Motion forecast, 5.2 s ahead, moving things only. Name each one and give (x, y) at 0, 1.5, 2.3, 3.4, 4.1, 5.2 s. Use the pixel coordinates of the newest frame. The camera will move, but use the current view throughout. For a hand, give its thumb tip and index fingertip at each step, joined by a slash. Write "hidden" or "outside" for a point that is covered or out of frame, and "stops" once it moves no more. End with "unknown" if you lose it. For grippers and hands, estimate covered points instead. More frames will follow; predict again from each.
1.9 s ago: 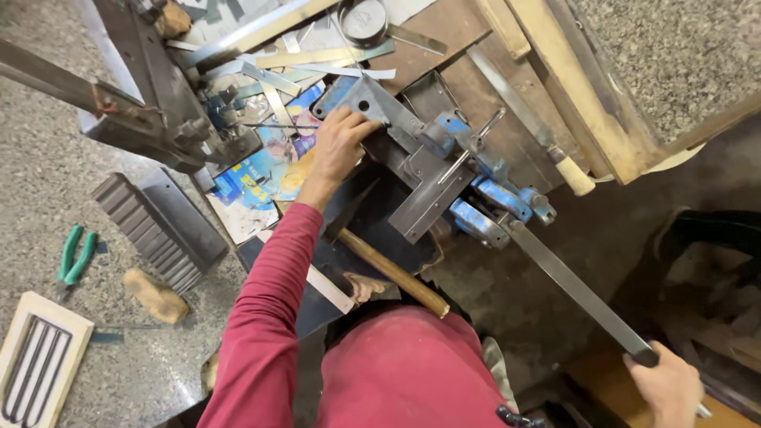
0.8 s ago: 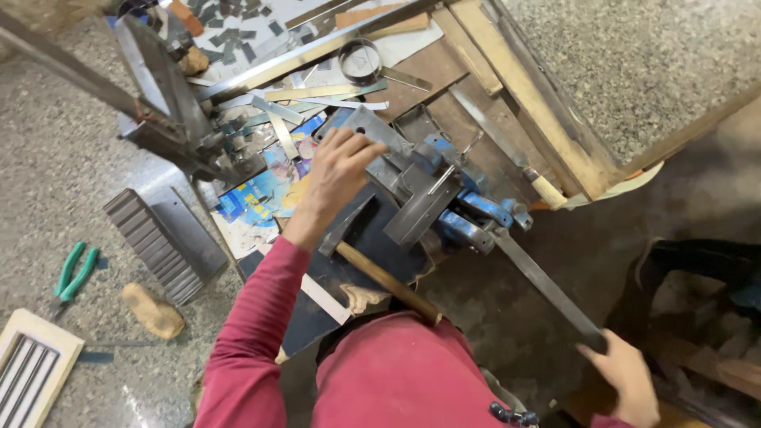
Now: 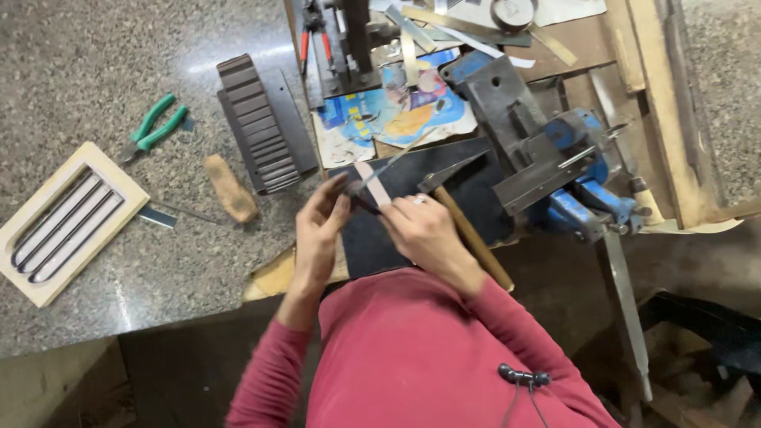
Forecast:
thin bent steel strip: (386, 164) (359, 165) (392, 165) (411, 160) (386, 203) hidden
flat wooden template with rounded tip: (376, 190) (380, 212) (396, 215) (395, 209) (402, 210) (406, 218)
long steel lever of the blue bender: (624, 297) (624, 297) (624, 297) (624, 297) (624, 297) (587, 307)
left hand: (347, 200)/(344, 176) (308, 212)/(287, 179) (331, 210)/(312, 174) (336, 192)/(322, 164) (362, 207)/(351, 170) (489, 117)/(510, 99)
right hand: (383, 220)/(386, 213) (357, 228)/(355, 209) (378, 233)/(380, 216) (386, 219)/(386, 204) (420, 217)/(409, 203) (606, 340)/(623, 352)

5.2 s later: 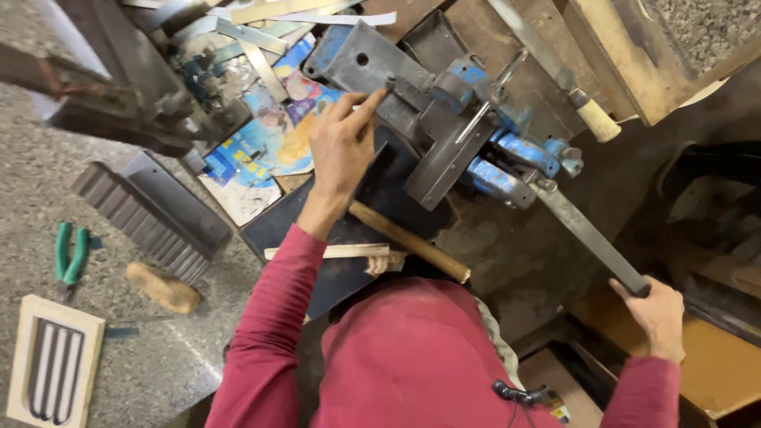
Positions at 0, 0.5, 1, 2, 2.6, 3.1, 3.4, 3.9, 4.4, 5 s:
thin bent steel strip: hidden (364, 61) (356, 66) (361, 63) (352, 63) (347, 67) (343, 85) (369, 81) (381, 48) (298, 199)
long steel lever of the blue bender: (591, 238) (598, 270) (586, 260) (591, 266) (591, 264) (590, 258) (591, 265) (591, 265) (597, 251) (590, 290)
left hand: (370, 116)/(382, 89) (376, 99)/(389, 81) (375, 110)/(391, 83) (379, 103)/(393, 80) (386, 101)/(399, 82) (386, 100)/(397, 81) (386, 99)/(396, 85) (389, 91)/(395, 79) (383, 85)/(386, 68) (317, 239)/(283, 219)
right hand: (610, 279)/(634, 284) (644, 310)/(672, 318) (623, 302)/(645, 312) (637, 313)/(656, 314) (635, 312)/(654, 318) (632, 307)/(646, 309) (631, 308)/(647, 309) (636, 309)/(662, 301) (633, 306)/(653, 302) (346, 262)/(347, 213)

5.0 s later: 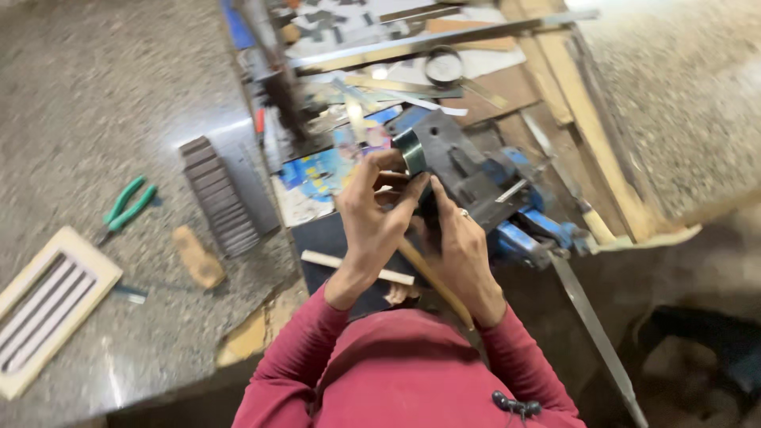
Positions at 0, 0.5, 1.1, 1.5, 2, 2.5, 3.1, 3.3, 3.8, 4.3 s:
thin bent steel strip: (411, 155) (285, 199) (225, 195) (223, 205) (256, 224) (263, 220) (242, 236) (243, 234) (245, 211) (278, 215)
flat wooden template with rounded tip: (339, 263) (339, 263) (358, 244) (360, 225) (324, 236) (324, 237) (331, 255) (332, 255) (335, 238) (376, 249)
left hand: (423, 177)/(407, 157) (270, 221)/(252, 180) (200, 222)/(172, 194) (203, 236)/(172, 206) (251, 252)/(219, 216) (249, 248)/(220, 209) (245, 272)/(204, 227) (250, 270)/(208, 224) (237, 242)/(212, 206) (278, 263)/(289, 243)
right hand: (415, 222)/(435, 176) (345, 218)/(320, 198) (371, 259)/(371, 244) (367, 264)/(363, 239) (335, 272)/(331, 248) (335, 279)/(335, 253) (326, 301)/(329, 264) (327, 303)/(333, 264) (339, 286)/(345, 252) (377, 260)/(383, 239)

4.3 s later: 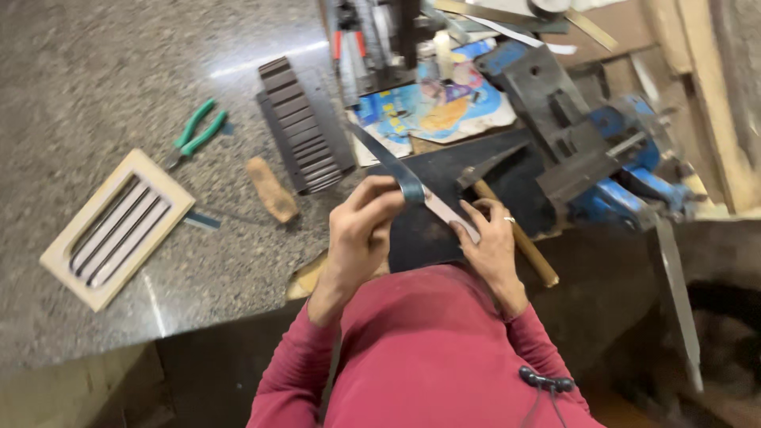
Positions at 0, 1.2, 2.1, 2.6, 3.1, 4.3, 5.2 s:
thin bent steel strip: (392, 164) (610, 48) (539, 76) (535, 87) (536, 88) (542, 84) (519, 57)
flat wooden template with rounded tip: (447, 214) (430, 213) stops
long steel lever of the blue bender: (675, 297) (623, 298) (623, 338) (602, 327) (608, 335) (613, 329) (609, 305)
left hand: (383, 218)/(407, 196) (567, 97)/(588, 80) (515, 91)/(531, 78) (517, 96)/(531, 85) (511, 98)/(525, 89) stops
right hand: (455, 225)/(463, 203) (636, 343)/(642, 343) (672, 389)/(682, 392) (640, 371)/(649, 373) (645, 375)/(658, 382) (652, 372)/(661, 373) (637, 353)/(646, 352)

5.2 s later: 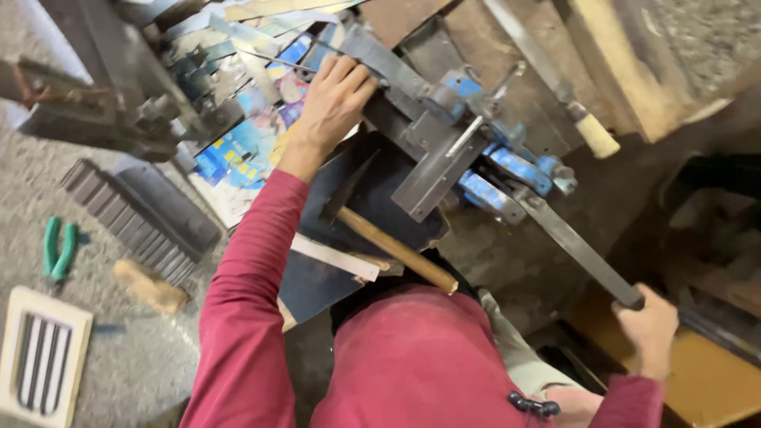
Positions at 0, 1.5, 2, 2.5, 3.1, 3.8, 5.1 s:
thin bent steel strip: (339, 52) (205, 316) (201, 300) (201, 276) (225, 277) hidden hidden
long steel lever of the blue bender: (583, 252) (572, 273) (572, 273) (572, 273) (572, 273) (604, 247) (619, 250)
small dark metal die block: hidden (311, 313) (385, 292) (356, 299) (335, 191) (372, 84) hidden
left hand: (360, 103)/(368, 85) (298, 327)/(287, 305) (249, 300)/(249, 291) (311, 255)/(300, 238) (358, 195)/(349, 168) (370, 91)/(380, 61) (370, 81)/(397, 57)
right hand: (616, 302)/(628, 296) (312, 310)/(303, 302) (371, 295)/(375, 275) (351, 311)/(353, 285) (549, 279)/(597, 253) (639, 304)/(663, 308) (657, 313)/(683, 319)

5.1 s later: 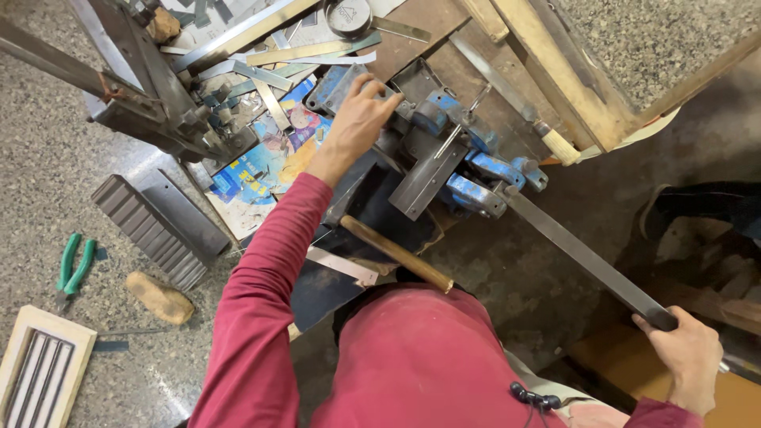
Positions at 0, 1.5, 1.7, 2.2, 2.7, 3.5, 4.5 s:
thin bent steel strip: hidden (53, 370) (43, 365) (37, 374) (48, 378) (40, 377) (88, 332)
flat wooden template with rounded tip: (333, 263) (283, 256) (235, 299) (208, 317) (210, 319) (207, 302) (235, 283)
long steel lever of the blue bender: (591, 262) (540, 272) stops
left hand: (378, 110)/(399, 92) (66, 365)/(66, 321) (62, 373)/(61, 323) (97, 358)/(97, 317) (105, 363)/(73, 341) (81, 361)/(58, 327) (133, 330)/(106, 292)
right hand: (634, 316)/(658, 322) (283, 298)/(279, 278) (243, 335)/(218, 310) (213, 348)/(173, 329) (218, 350)/(176, 334) (209, 339)/(182, 318) (234, 311)/(210, 303)

